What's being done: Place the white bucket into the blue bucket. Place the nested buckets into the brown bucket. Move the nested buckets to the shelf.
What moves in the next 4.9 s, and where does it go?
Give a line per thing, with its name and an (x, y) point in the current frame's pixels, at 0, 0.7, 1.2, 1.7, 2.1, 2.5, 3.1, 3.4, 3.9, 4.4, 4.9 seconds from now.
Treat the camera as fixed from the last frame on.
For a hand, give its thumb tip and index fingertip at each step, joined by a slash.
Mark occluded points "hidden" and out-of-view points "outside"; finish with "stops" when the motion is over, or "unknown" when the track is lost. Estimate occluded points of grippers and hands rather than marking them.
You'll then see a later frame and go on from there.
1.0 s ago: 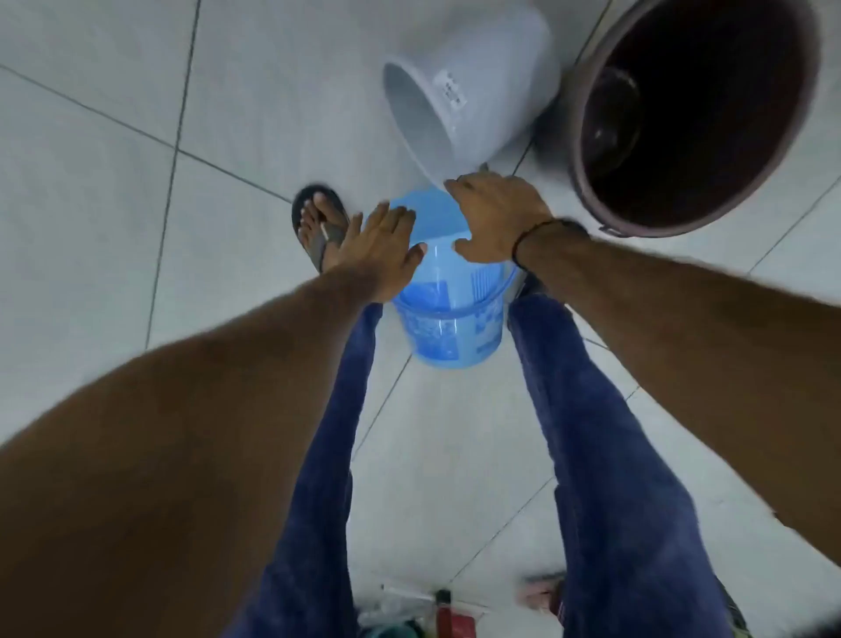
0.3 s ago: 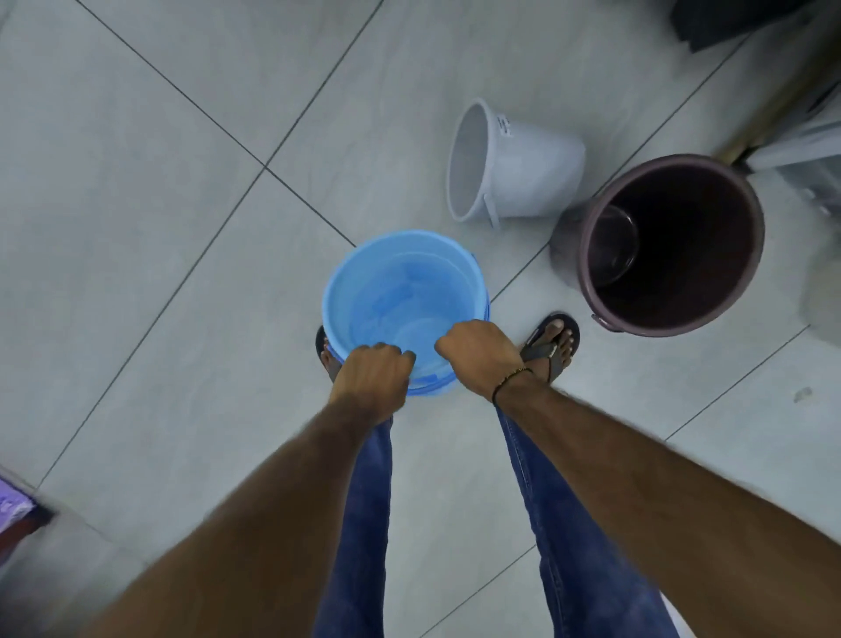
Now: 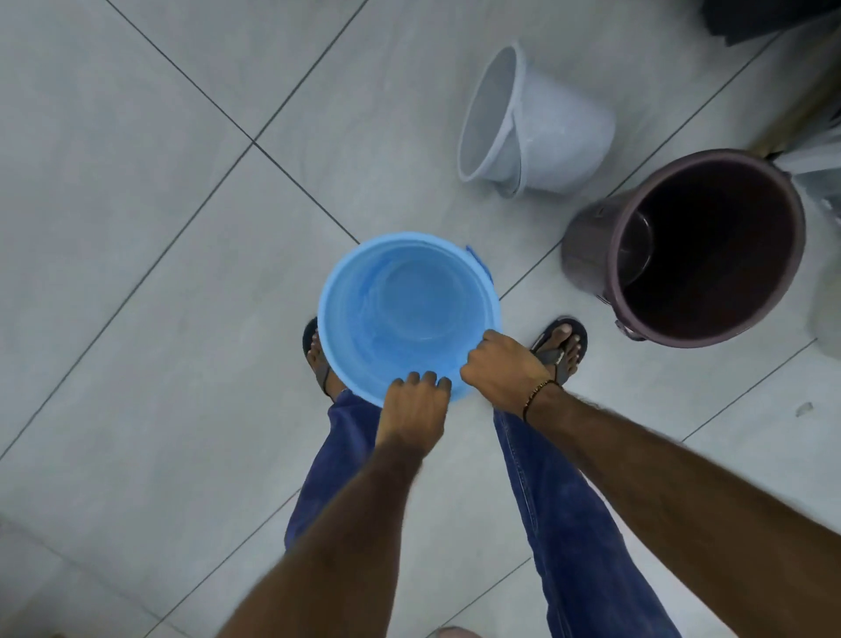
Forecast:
blue plastic bucket: (409, 317) (431, 337) (431, 337) (431, 337) (431, 337) (431, 337) (431, 337) (431, 337) (423, 343) (439, 326) (806, 277)
white plastic bucket: (532, 128) (532, 128) (535, 43) (481, 76) (472, 100) outside (426, 377) (416, 347) (422, 343) (456, 326) outside
left hand: (430, 427)/(432, 413) (484, 156)/(474, 151) (501, 95)/(501, 93) (430, 197)/(442, 194) (413, 191)/(425, 186) (412, 181)/(435, 173) (385, 509)/(403, 498) (389, 445)/(400, 430) (372, 366)/(352, 364) (369, 306)/(341, 294) outside/(781, 66)
right hand: (493, 367)/(489, 389) (561, 141)/(542, 127) (542, 26)/(534, 33) (515, 172)/(497, 174) (508, 190)/(500, 197) (567, 183)/(556, 189) (542, 470)/(528, 472) (487, 407)/(477, 412) (477, 321)/(505, 288) (527, 331)/(539, 312) outside

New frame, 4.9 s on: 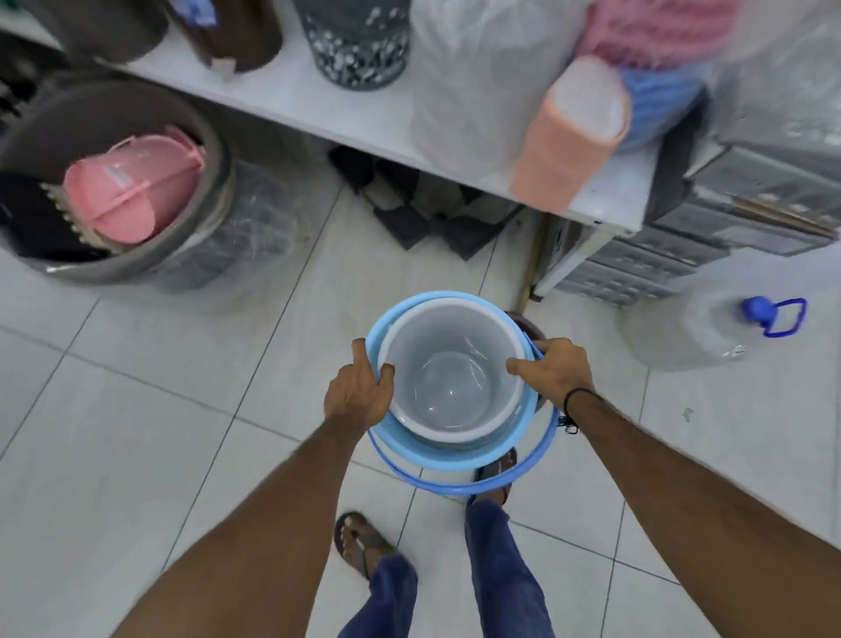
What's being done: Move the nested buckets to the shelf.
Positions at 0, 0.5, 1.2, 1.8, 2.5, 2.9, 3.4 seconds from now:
blue plastic bucket: (451, 385) (518, 367) (506, 390) (352, 208) outside outside outside
white plastic bucket: (451, 370) (525, 352) (511, 375) (346, 166) outside outside outside
dark brown plastic bucket: (526, 329) (520, 353) (514, 374) (358, 228) outside outside outside
left hand: (394, 362)/(372, 349) (477, 344)/(455, 327) (472, 372)/(447, 368) (244, 139)/(221, 153) outside outside outside
right hand: (513, 363)/(522, 360) (572, 347)/(575, 351) (549, 371)/(554, 369) (416, 129)/(436, 144) outside outside outside

